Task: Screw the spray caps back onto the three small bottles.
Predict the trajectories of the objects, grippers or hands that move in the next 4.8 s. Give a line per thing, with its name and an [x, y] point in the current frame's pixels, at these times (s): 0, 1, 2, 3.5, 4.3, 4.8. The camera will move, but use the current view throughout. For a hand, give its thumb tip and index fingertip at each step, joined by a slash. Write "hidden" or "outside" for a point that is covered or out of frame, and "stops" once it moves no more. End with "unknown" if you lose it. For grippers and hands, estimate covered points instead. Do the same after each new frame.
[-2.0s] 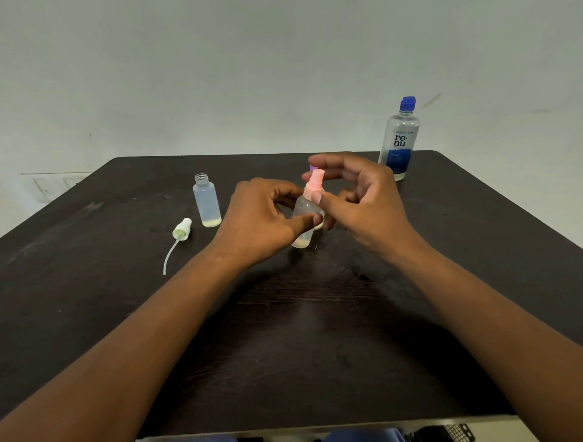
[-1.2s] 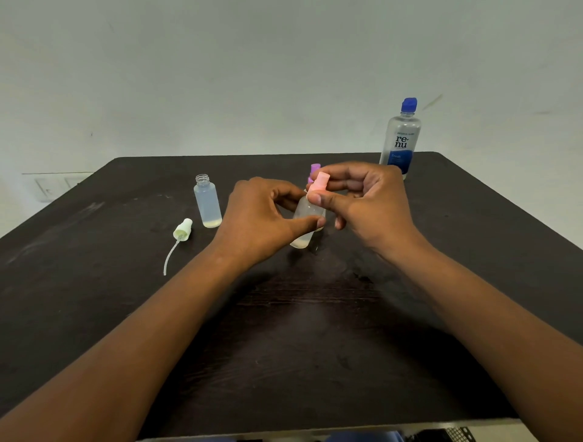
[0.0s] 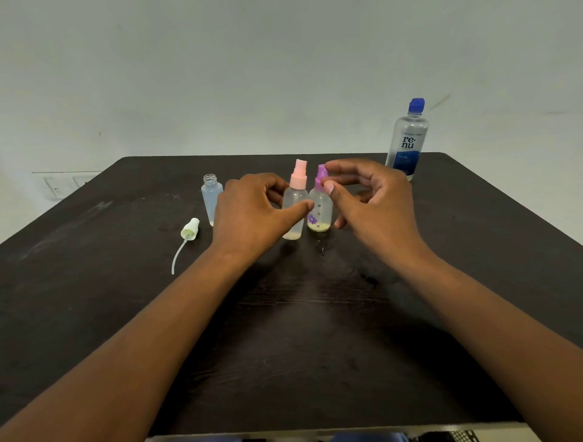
small clear bottle with pink spray cap: [295, 201] [270, 195] stops
small clear bluish bottle: [212, 200] [212, 200] [212, 200] [214, 201] [238, 212] [246, 220]
white spray cap with tube: [189, 231] [189, 231] [190, 229] [254, 184] [289, 153] [255, 184]
left hand: [313, 196]/[295, 189] [288, 191]/[262, 171] [208, 227]/[184, 230] [220, 195]/[207, 179] [247, 211]/[240, 187] [257, 216]/[255, 189]
right hand: [330, 182]/[331, 165] [320, 193]/[316, 179] [284, 215]/[283, 201] [259, 183]/[258, 182] [296, 150]/[293, 153] [257, 180]/[259, 181]

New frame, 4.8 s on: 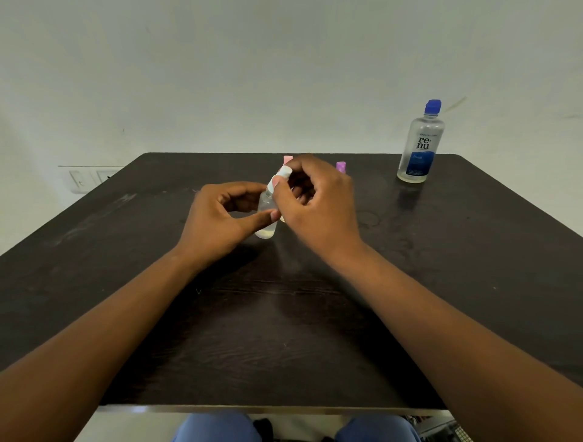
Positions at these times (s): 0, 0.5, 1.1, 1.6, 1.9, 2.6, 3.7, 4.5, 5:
right hand: [280, 175]/[282, 176] [269, 182]/[284, 190] [265, 193]/[282, 177] [272, 190]/[280, 172] [273, 188]/[277, 169] [276, 189]/[277, 170] [277, 193]/[271, 168] [277, 190]/[272, 169] [267, 186]/[280, 170]

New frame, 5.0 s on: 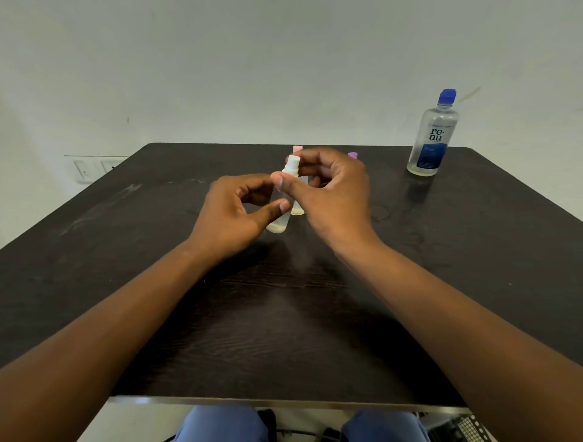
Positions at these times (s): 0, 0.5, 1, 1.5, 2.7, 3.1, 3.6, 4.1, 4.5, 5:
small clear bottle with pink spray cap: [299, 182] [299, 182] [299, 182] [299, 182] [286, 186] [254, 153] [237, 140] [238, 139] [239, 140] [236, 134]
small clear bluish bottle: [281, 208] [278, 205] [278, 207] [272, 200] [245, 190] [221, 160] [207, 148] [202, 145] [203, 145] [201, 137]
white spray cap with tube: [291, 170] [287, 168] [289, 169] [278, 164] [241, 159] [213, 127] [205, 123] [198, 122] [200, 122] [195, 111]
left hand: [287, 200]/[292, 183] [288, 201]/[286, 179] [294, 201]/[285, 184] [285, 193]/[277, 173] [254, 181]/[243, 166] [229, 148]/[217, 144] [215, 138]/[203, 135] [210, 136]/[198, 134] [215, 145]/[196, 136] [265, 197]/[267, 179]
right hand: [278, 176]/[290, 160] [281, 182]/[289, 158] [278, 180]/[286, 161] [286, 157]/[293, 150] [278, 188]/[293, 173] [245, 148]/[255, 143] [234, 136]/[239, 137] [236, 135]/[239, 137] [236, 147]/[249, 138] [261, 164]/[256, 147]

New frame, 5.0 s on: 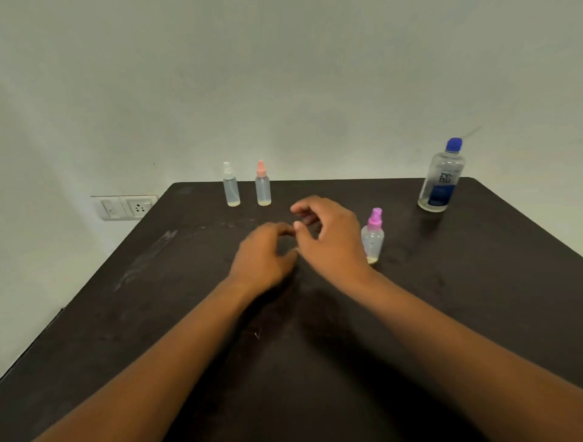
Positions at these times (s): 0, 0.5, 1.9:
small clear bottle with purple spray cap: [373, 238] [372, 237] [310, 180]
left hand: [298, 249]/[298, 230] [345, 289]/[341, 271] [313, 236]/[292, 217]
right hand: [298, 224]/[293, 210] [364, 247]/[379, 224] [304, 183]/[312, 175]

